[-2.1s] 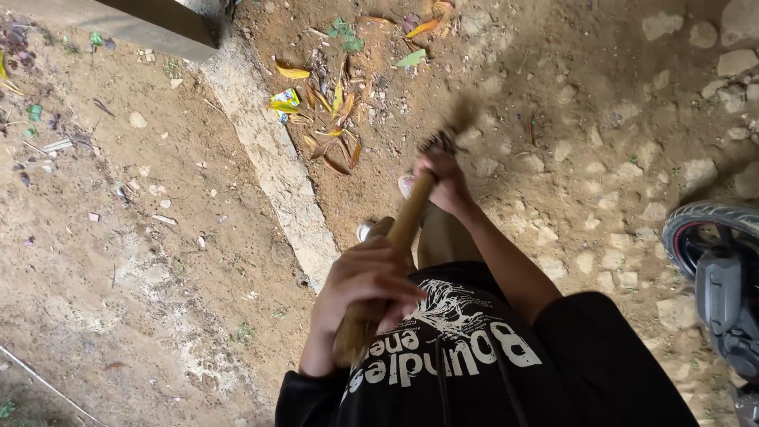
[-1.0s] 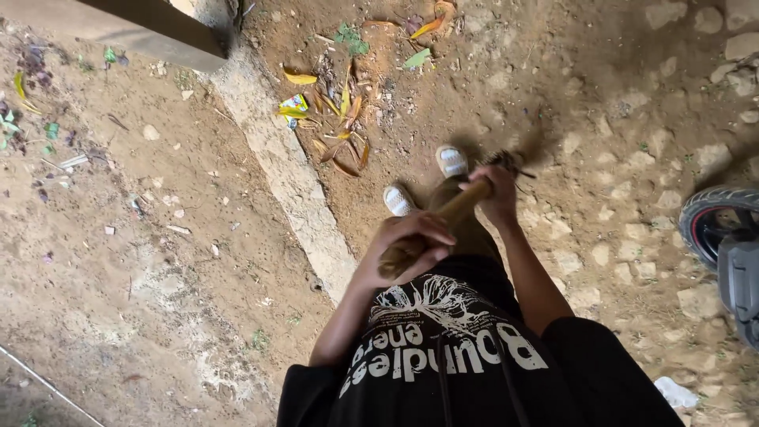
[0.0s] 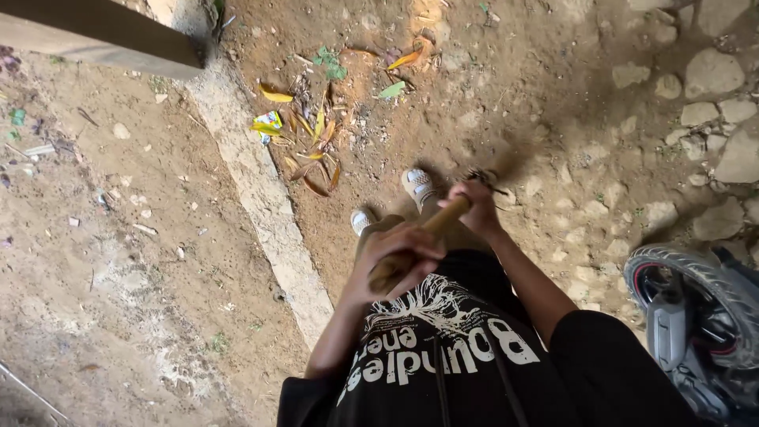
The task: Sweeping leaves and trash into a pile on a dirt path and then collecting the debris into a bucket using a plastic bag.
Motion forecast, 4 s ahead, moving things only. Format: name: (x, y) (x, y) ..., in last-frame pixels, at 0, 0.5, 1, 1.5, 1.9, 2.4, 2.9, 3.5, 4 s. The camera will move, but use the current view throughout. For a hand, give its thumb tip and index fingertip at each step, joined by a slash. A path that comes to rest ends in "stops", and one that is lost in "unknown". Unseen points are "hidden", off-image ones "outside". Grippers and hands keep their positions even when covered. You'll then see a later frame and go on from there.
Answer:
stick broom with wooden handle: (448, 215) (390, 194) (472, 198) (380, 197) (459, 202) (372, 180) (427, 184) (318, 187) (450, 108)
left hand: (433, 269)/(434, 256) (425, 296)/(424, 276) (456, 232)/(460, 220) (418, 314)/(403, 306) (443, 234)/(444, 223) (406, 291)/(385, 267) (421, 208)/(417, 187) (259, 303)/(243, 267) (443, 116)/(445, 90)
right hand: (437, 205)/(455, 200) (371, 173)/(385, 165) (464, 192)/(476, 186) (365, 179)/(377, 171) (456, 193)/(465, 187) (358, 163)/(370, 152) (423, 182)/(429, 176) (328, 173)/(342, 156) (445, 115)/(460, 106)

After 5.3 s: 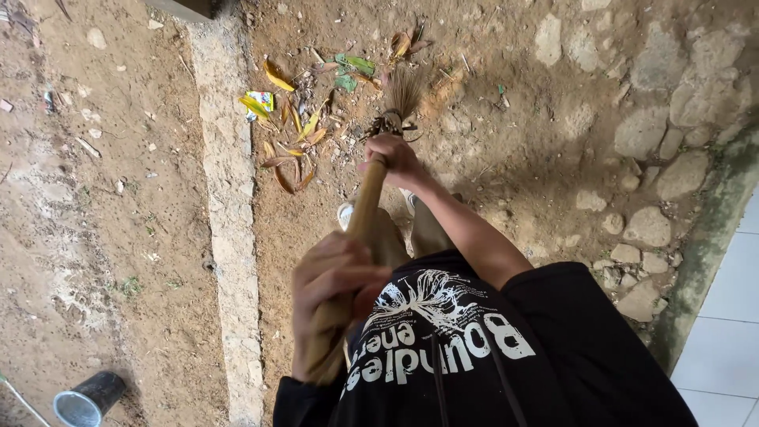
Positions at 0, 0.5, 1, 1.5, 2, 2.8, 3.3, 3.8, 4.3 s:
stick broom with wooden handle: (371, 190) (430, 203) (373, 191) (431, 196) (402, 164) (373, 193) (374, 234) (315, 252) (294, 396)
left hand: (395, 270)/(386, 256) (412, 236)/(416, 224) (383, 295)/(369, 285) (407, 248)/(407, 233) (403, 201)/(400, 192) (376, 241)/(372, 231) (350, 305)/(339, 304) (316, 344)/(303, 338) outside
right hand: (357, 169)/(373, 160) (429, 191)/(445, 187) (363, 167)/(380, 158) (431, 180)/(442, 175) (395, 147)/(403, 142) (370, 179)/(380, 173) (380, 215)/(393, 201) (319, 226)/(327, 210) (318, 360)/(311, 345)

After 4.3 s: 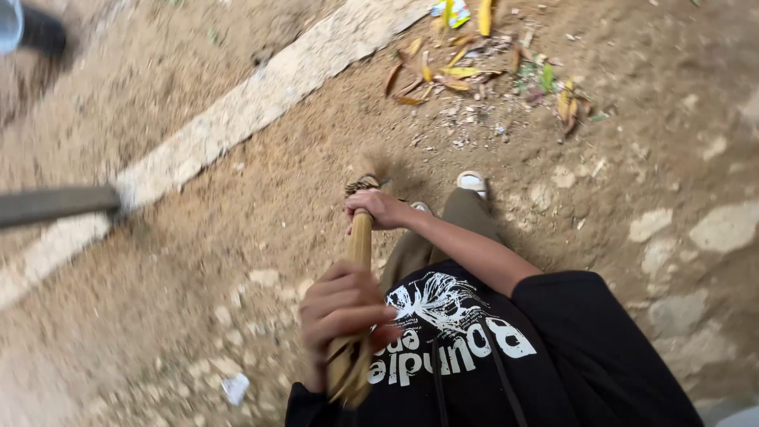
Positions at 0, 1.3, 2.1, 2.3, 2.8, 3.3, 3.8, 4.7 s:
stick broom with wooden handle: (361, 240) (458, 197) (429, 191) (471, 179) (434, 181) (489, 169) (458, 205) (516, 285)
pile of dry leaves: (468, 71) (468, 71) (468, 71) (486, 42) (537, 16) (536, 18) (522, 48) (522, 48)
left hand: (401, 346)/(382, 314) (507, 243)/(496, 231) (475, 242)/(465, 236) (494, 245)/(482, 238) (517, 237)/(513, 231) (501, 228)/(488, 219) (549, 252)/(544, 238) (663, 382)/(645, 362)
right hand: (347, 233)/(354, 217) (446, 198)/(445, 181) (418, 180)/(416, 173) (472, 166)/(467, 158) (404, 185)/(407, 169) (484, 154)/(484, 144) (431, 211)/(431, 191) (479, 271)/(476, 251)

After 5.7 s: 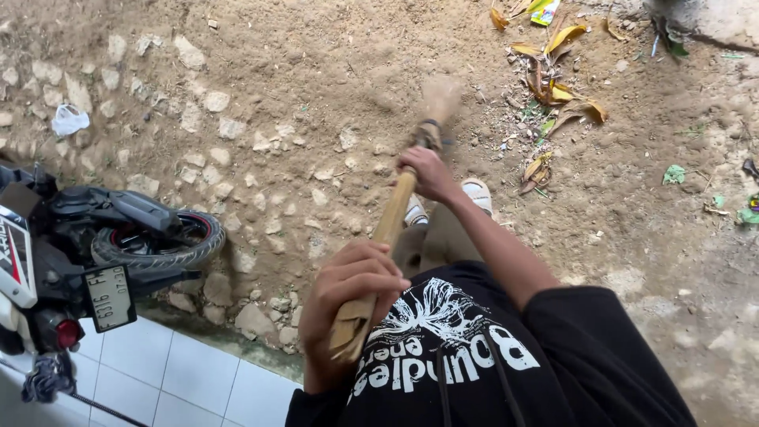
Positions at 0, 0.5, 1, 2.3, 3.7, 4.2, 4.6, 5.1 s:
stick broom with wooden handle: (398, 202) (491, 193) (470, 205) (563, 169) (620, 182) (647, 129) outside (660, 105)
pile of dry leaves: (550, 93) (550, 93) (550, 93) (550, 93) (602, 73) (615, 69) stops
left hand: (403, 285)/(401, 273) (512, 256)/(511, 246) (573, 294)/(575, 294) (613, 237)/(624, 224) (702, 241)/(701, 222) (756, 174)/outside outside outside
right hand: (388, 185)/(402, 170) (478, 181)/(480, 173) (428, 198)/(436, 179) (518, 163)/(533, 149) (564, 173)/(578, 161) (569, 140)/(579, 125) (670, 93)/(694, 75) (581, 132)/(592, 136)

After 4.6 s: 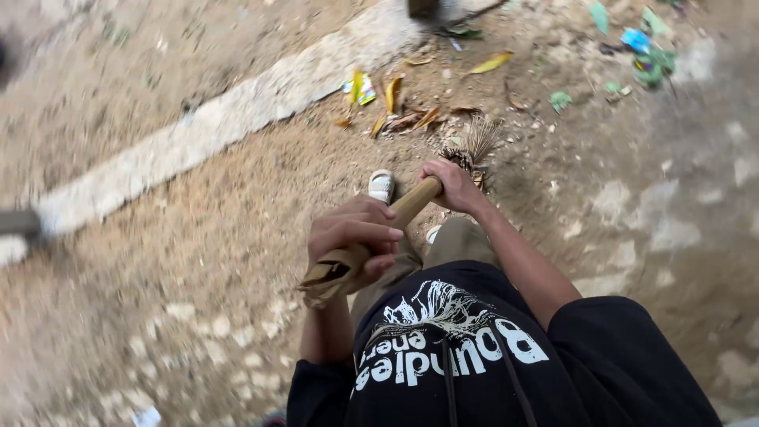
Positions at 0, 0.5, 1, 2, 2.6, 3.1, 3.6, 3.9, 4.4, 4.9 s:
stick broom with wooden handle: (417, 199) (421, 217) (404, 140) (399, 129) (427, 154) (438, 195) (503, 152) (545, 130) (536, 133) (414, 126)
pile of dry leaves: (421, 116) (421, 116) (438, 113) (461, 112) (466, 100) stops
left hand: (394, 256)/(393, 234) (393, 199)/(412, 195) (371, 172)/(383, 162) (320, 155)/(334, 142) (402, 178)/(402, 170) (402, 190)/(416, 183) (503, 179)/(503, 173) (546, 178)/(560, 165) (556, 140)/(589, 128) (406, 110)/(399, 96)
right hand: (428, 192)/(426, 178) (417, 228)/(426, 223) (406, 131)/(417, 135) (393, 122)/(410, 127) (428, 139)/(432, 145) (440, 190)/(448, 197) (483, 143)/(493, 140) (511, 124)/(529, 128) (503, 139)/(509, 138) (406, 133)/(411, 130)

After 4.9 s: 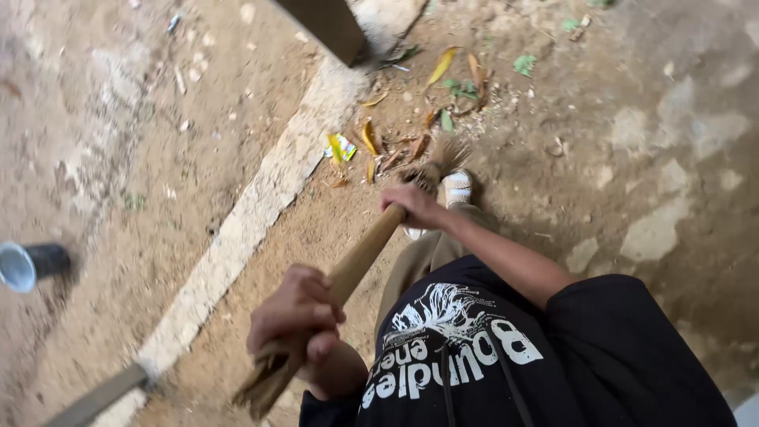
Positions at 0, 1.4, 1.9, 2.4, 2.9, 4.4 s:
stick broom with wooden handle: (377, 237) (308, 244) (333, 237) (323, 212) (331, 201) (463, 239)
yellow and white snack wrapper: (340, 148) (340, 148) (361, 92) (332, 85) (332, 85) (506, 77)
pile of dry leaves: (421, 130) (421, 130) (400, 110) (349, 111) (349, 111) (470, 136)
left hand: (334, 333)/(327, 307) (332, 267)/(319, 254) (305, 312)/(288, 304) (314, 250)/(307, 237) (326, 253)/(308, 242) (521, 280)/(511, 277)
right hand: (384, 209)/(387, 206) (313, 248)/(313, 235) (358, 208)/(347, 204) (337, 194)/(331, 191) (340, 197)/(342, 179) (447, 229)/(436, 216)

